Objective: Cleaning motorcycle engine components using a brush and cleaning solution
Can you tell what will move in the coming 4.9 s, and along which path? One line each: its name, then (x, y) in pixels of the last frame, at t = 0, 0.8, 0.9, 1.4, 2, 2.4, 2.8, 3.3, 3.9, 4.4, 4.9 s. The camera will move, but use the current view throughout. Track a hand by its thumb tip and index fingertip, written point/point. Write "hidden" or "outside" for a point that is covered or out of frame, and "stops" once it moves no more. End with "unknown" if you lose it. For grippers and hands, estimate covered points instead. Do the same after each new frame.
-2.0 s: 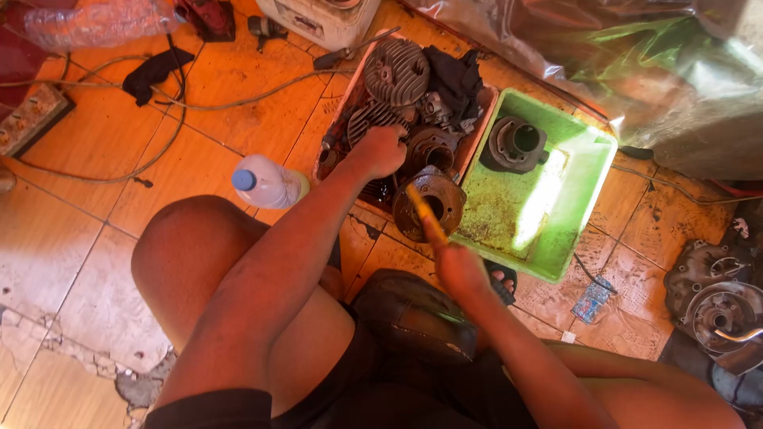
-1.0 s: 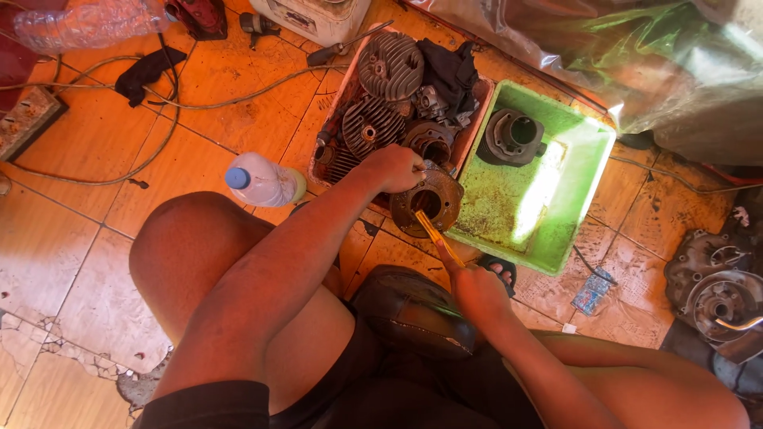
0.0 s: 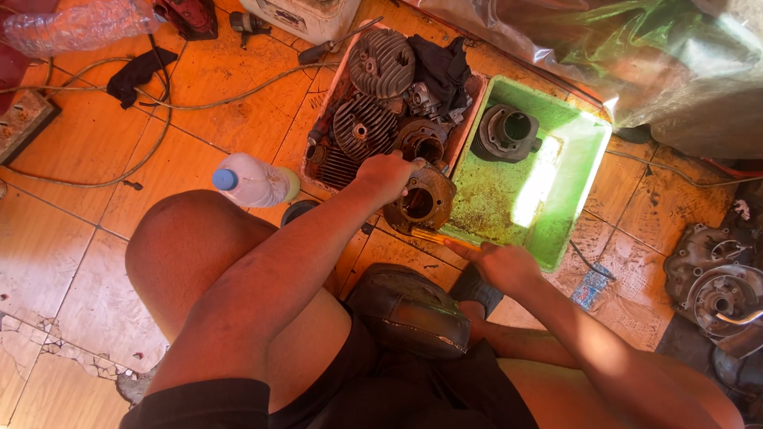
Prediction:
yellow-handled wire brush: (444, 241) (445, 224) (448, 229) (463, 215) (444, 164) (455, 166) (435, 156) (447, 166) (491, 172) (461, 167) (419, 156)
left hand: (408, 195)/(420, 170) (407, 191)/(396, 180) (408, 191)/(394, 185) (404, 190)/(397, 171) (397, 229)/(433, 213) (396, 228)/(432, 213) (394, 230)/(431, 214) (397, 230)/(428, 212) (406, 236)/(432, 213) (400, 233)/(431, 214) (403, 239)/(432, 214)
right hand: (477, 261)/(449, 244) (446, 262)/(446, 226) (454, 266)/(449, 231) (460, 250)/(458, 223) (463, 193)/(449, 181) (473, 197)/(460, 175) (454, 182)/(440, 167) (469, 193)/(475, 193) (511, 192)/(503, 192) (481, 184)/(473, 184) (452, 171)/(424, 164)

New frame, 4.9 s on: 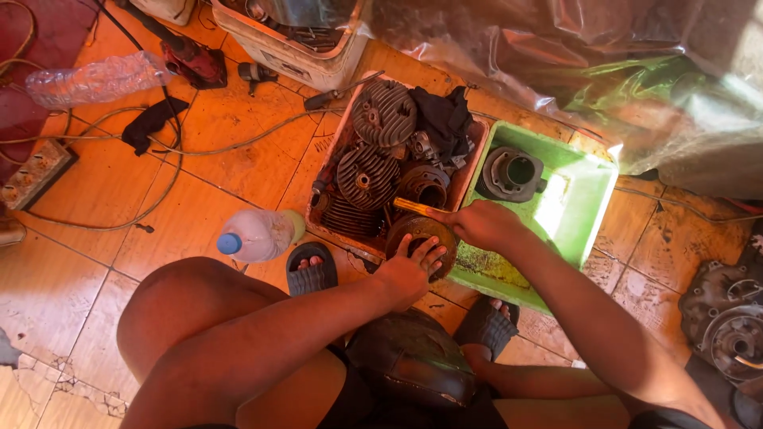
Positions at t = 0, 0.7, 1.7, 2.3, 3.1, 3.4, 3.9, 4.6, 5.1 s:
yellow-handled wire brush: (422, 210) (436, 211) (450, 221) (455, 229) (424, 256) (409, 266) (417, 266) (421, 286) (449, 261)
left hand: (408, 287)/(437, 261) (408, 277)/(441, 259) (403, 286)/(435, 261) (388, 237)/(395, 235) (393, 201)/(411, 192) (393, 199)/(415, 185) (395, 187)/(408, 169) (397, 213)/(399, 197) (391, 229)/(403, 209)
right hand: (456, 225)/(428, 217) (463, 236)/(442, 220) (472, 243)/(460, 236) (453, 266)/(451, 236) (432, 296)/(427, 263) (429, 304)/(415, 267) (427, 307)/(428, 286) (449, 323)/(431, 289) (455, 304)/(454, 263)

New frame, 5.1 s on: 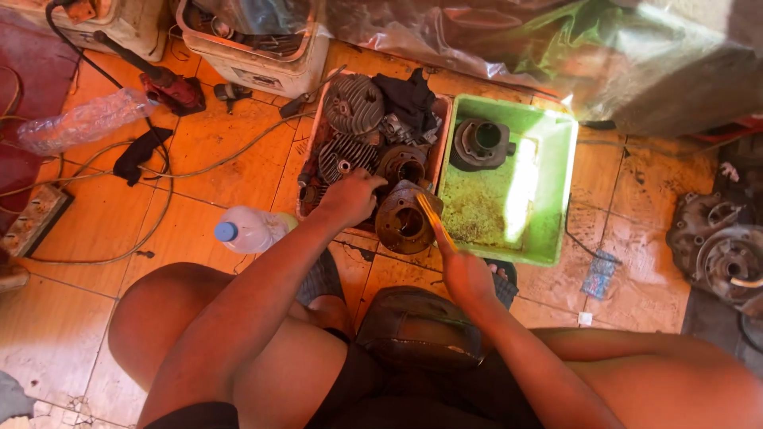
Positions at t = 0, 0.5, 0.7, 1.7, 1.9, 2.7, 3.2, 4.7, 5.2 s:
yellow-handled wire brush: (434, 223) (434, 242) (436, 236) (413, 206) (383, 242) (393, 240) (392, 223) (429, 256) (446, 235)
left hand: (374, 201)/(382, 183) (381, 228)/(389, 190) (379, 235)/(392, 191) (357, 189)/(352, 172) (358, 188)/(354, 171) (361, 188)/(358, 179) (360, 186)/(356, 184) (381, 224)/(409, 203) (387, 221)/(408, 202)
right hand: (447, 263)/(438, 224) (449, 281)/(437, 245) (448, 267)/(436, 240) (435, 251)/(431, 239) (408, 279)/(394, 256) (407, 271)/(398, 241) (410, 260)/(396, 225) (460, 265)/(433, 258) (467, 273)/(458, 264)

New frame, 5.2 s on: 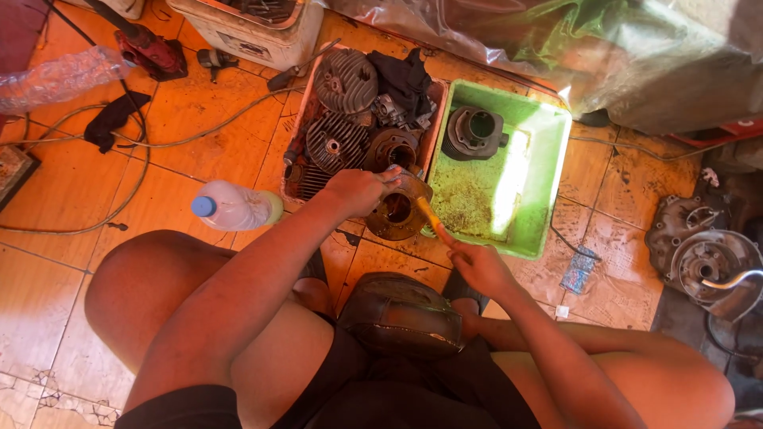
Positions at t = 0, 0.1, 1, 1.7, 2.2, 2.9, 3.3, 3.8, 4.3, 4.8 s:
yellow-handled wire brush: (434, 222) (431, 217) (426, 225) (416, 179) (431, 183) (416, 166) (428, 177) (431, 179) (433, 182) (425, 176)
left hand: (375, 203)/(398, 186) (377, 203)/(397, 186) (380, 204)/(361, 202) (381, 203)/(363, 206) (380, 201)/(364, 207) (381, 203)/(364, 209) (378, 203)/(363, 209) (375, 204)/(363, 210) (390, 204)/(368, 194) (422, 207)/(371, 172)
right hand: (453, 260)/(444, 251) (447, 252)/(434, 234) (435, 259)/(427, 226) (421, 212)/(417, 185) (445, 210)/(433, 195) (436, 187)/(421, 173) (453, 203)/(432, 184) (461, 206)/(435, 187) (457, 215)/(435, 189) (448, 199)/(436, 193)

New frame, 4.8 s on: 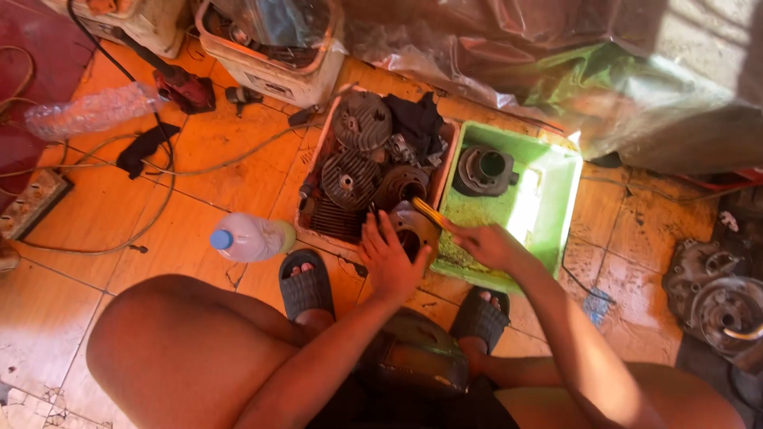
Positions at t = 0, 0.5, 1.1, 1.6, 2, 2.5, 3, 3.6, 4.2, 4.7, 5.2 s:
yellow-handled wire brush: (434, 216) (409, 202) (436, 217) (441, 227) (435, 214) (453, 239) (413, 268) (406, 247) (402, 249) (407, 249) (408, 250)
left hand: (430, 247)/(381, 211) (436, 254)/(395, 215) (438, 254)/(397, 215) (436, 255)/(396, 217) (435, 258)/(398, 221) (383, 231)/(376, 215) (386, 219)/(391, 209) (381, 223)/(394, 208) stops
right hand: (456, 240)/(445, 233) (419, 204)/(446, 230) (451, 234)/(445, 238) (447, 243)/(442, 245) (444, 227)/(442, 255) (470, 269)/(485, 239) (430, 289)/(428, 282) (406, 258)/(406, 256) (397, 244)/(399, 245) (415, 251)/(419, 257) (416, 258)/(414, 247)

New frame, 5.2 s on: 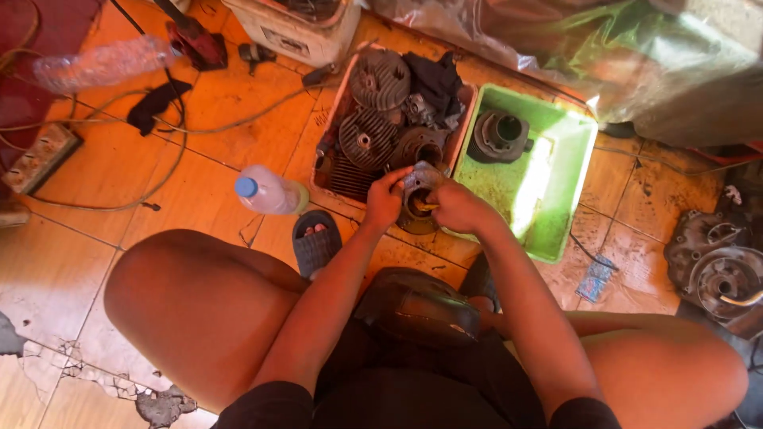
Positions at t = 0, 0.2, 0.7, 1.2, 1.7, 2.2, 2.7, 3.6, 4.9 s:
yellow-handled wire brush: (426, 206) (443, 195) (427, 200) (438, 190) (432, 187) (416, 197) (427, 205) (400, 221) (427, 202)
left hand: (400, 183)/(412, 169) (408, 176)/(416, 167) (405, 171)/(413, 162) (405, 169)/(414, 159) (407, 170)/(408, 156) (408, 173)/(405, 159) (408, 171)/(406, 161) (405, 221)/(401, 222) (426, 204)/(420, 208)
right hand: (434, 213)/(431, 204) (422, 188)/(432, 193) (437, 177)/(441, 208) (413, 181)/(423, 203) (410, 191)/(426, 202) (397, 202)/(411, 215) (429, 205)/(434, 201) (410, 236)/(409, 225) (443, 214)/(456, 192)

